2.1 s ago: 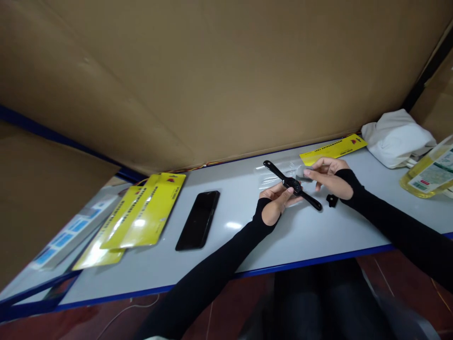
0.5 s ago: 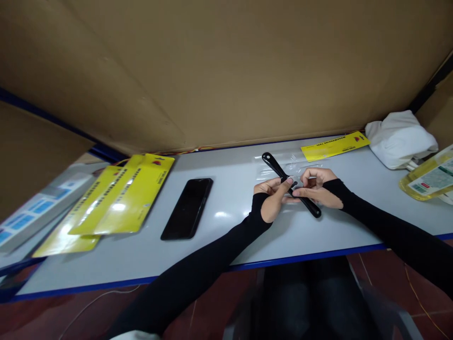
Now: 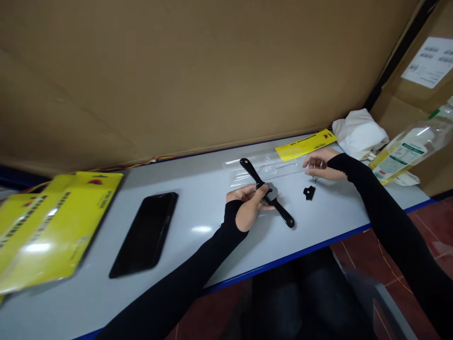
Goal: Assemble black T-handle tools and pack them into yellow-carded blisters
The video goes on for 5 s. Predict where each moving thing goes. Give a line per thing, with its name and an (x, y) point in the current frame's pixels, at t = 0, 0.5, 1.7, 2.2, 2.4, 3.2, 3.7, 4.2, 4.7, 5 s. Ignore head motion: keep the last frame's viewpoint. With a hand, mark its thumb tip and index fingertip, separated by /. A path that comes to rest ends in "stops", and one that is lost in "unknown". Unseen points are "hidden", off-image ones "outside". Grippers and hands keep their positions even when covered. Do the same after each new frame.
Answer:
small black cap plate: (309, 193) (309, 193) (272, 193) (273, 193) (273, 193) (273, 189) (274, 191) (273, 192) stops
left hand: (272, 183)/(270, 189) (273, 186)/(270, 192) (272, 182)/(271, 191) (275, 187)/(274, 191) (272, 193)/(275, 189) (273, 191)/(276, 186) (279, 188)/(279, 187) stops
right hand: (306, 175)/(304, 170) (312, 183)/(307, 177) (269, 197)/(278, 189) (271, 194)/(275, 188) (272, 194)/(276, 188) (273, 190)/(275, 185) (272, 192)/(274, 185) (273, 193)/(275, 185) (273, 193)/(275, 186) (270, 197)/(272, 188)

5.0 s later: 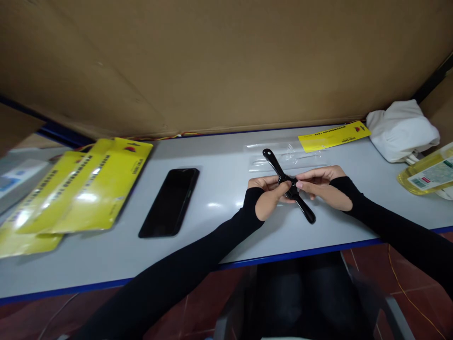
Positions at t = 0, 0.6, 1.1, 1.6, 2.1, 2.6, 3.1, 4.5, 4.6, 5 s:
black T-handle tool: (290, 186) (287, 186) (289, 187) (291, 188) (291, 189) (291, 191) (294, 193) stops
small silver thumb screw: hidden (339, 172) (333, 178) (301, 186) (295, 187) (294, 188) (297, 191) (297, 190) (296, 190) (299, 193)
left hand: (298, 182)/(295, 182) (294, 181)/(291, 182) (296, 182)/(293, 181) (296, 184)/(297, 182) (296, 184)/(297, 182) (300, 185)/(297, 183) (298, 187)/(299, 186) (297, 186)/(300, 185) (297, 185)/(299, 186) (302, 190)/(301, 191)
right hand: (291, 189)/(293, 180) (333, 156)/(331, 153) (332, 180)/(331, 178) (300, 191)/(308, 187) (300, 190)/(303, 195) (296, 189)/(290, 186) (293, 201)/(293, 188) (296, 198)/(303, 192) (296, 200)/(304, 194) (293, 202)/(305, 185)

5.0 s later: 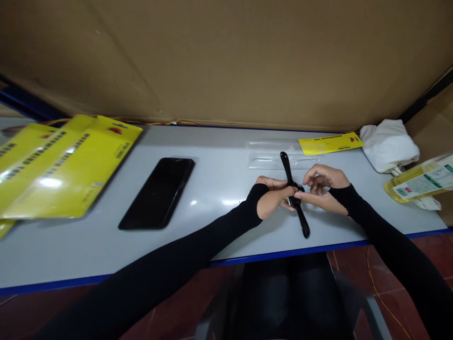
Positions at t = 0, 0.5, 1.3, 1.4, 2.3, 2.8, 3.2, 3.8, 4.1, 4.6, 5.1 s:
black T-handle tool: (294, 195) (296, 198) (298, 201) (298, 200) (300, 199) (302, 200) (301, 194) (298, 202) stops
left hand: (301, 191)/(300, 191) (300, 193)/(303, 194) (302, 196)/(305, 196) (302, 195)/(304, 195) (307, 196)/(306, 194) (310, 195)/(311, 192) (310, 192)/(309, 192) (305, 196)/(303, 198) (302, 193)/(303, 195) (303, 194)/(304, 197) (304, 197)/(308, 196)
right hand: (293, 201)/(304, 186) (303, 203)/(299, 187) (301, 198)/(300, 186) (303, 201)/(300, 186) (298, 195)/(301, 185) (308, 205)/(303, 185) (299, 199)/(302, 185) (303, 206)/(300, 188) (295, 208)/(299, 186) (302, 197)/(300, 188) (300, 213)/(298, 191)

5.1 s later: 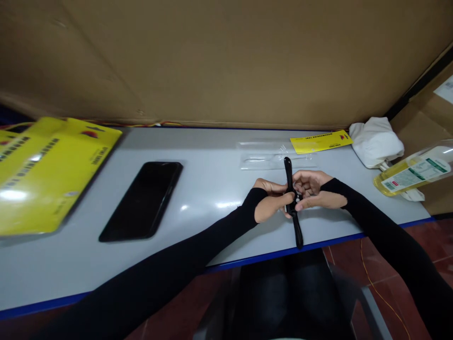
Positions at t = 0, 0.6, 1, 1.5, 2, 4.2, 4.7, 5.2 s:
black T-handle tool: (292, 202) (295, 200) (294, 201) (292, 204) (289, 202) (286, 189) (287, 198) (256, 201)
clear plastic blister: (275, 156) (275, 156) (275, 156) (275, 156) (275, 156) (289, 190) (294, 197) (262, 202)
yellow backing card: (321, 142) (321, 142) (321, 142) (321, 142) (321, 142) hidden (309, 146) (338, 126)
left hand: (298, 195)/(301, 194) (299, 192)/(300, 195) (298, 192)/(299, 196) (299, 193)/(300, 197) (299, 191)/(298, 194) (299, 186)/(289, 167) (301, 196)/(295, 178) (271, 198)/(271, 183)
right hand: (294, 211)/(291, 189) (292, 205)/(291, 190) (296, 197)/(289, 188) (297, 211)/(291, 190) (291, 211)/(286, 189) unknown

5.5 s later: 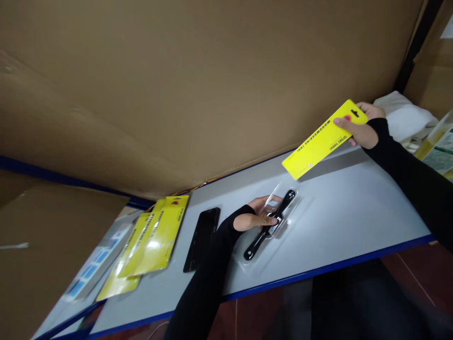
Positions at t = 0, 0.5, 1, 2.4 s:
yellow backing card: (325, 140) (330, 143) (328, 151) (268, 222)
left hand: (280, 220)/(285, 204) (280, 223)/(287, 206) (279, 220)/(282, 203) (278, 202)/(287, 203)
right hand: (331, 118)/(349, 115) (333, 121)/(353, 116) (331, 131)/(347, 124) unknown

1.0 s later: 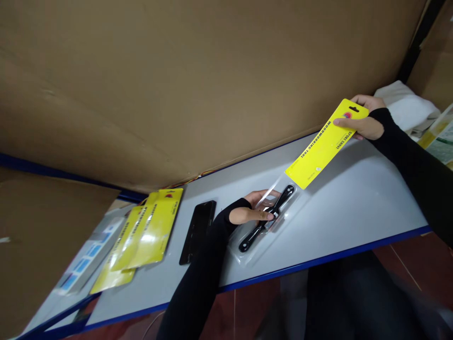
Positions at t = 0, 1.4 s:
yellow backing card: (327, 144) (268, 214)
left hand: (276, 213)/(280, 196) (275, 196)/(285, 196)

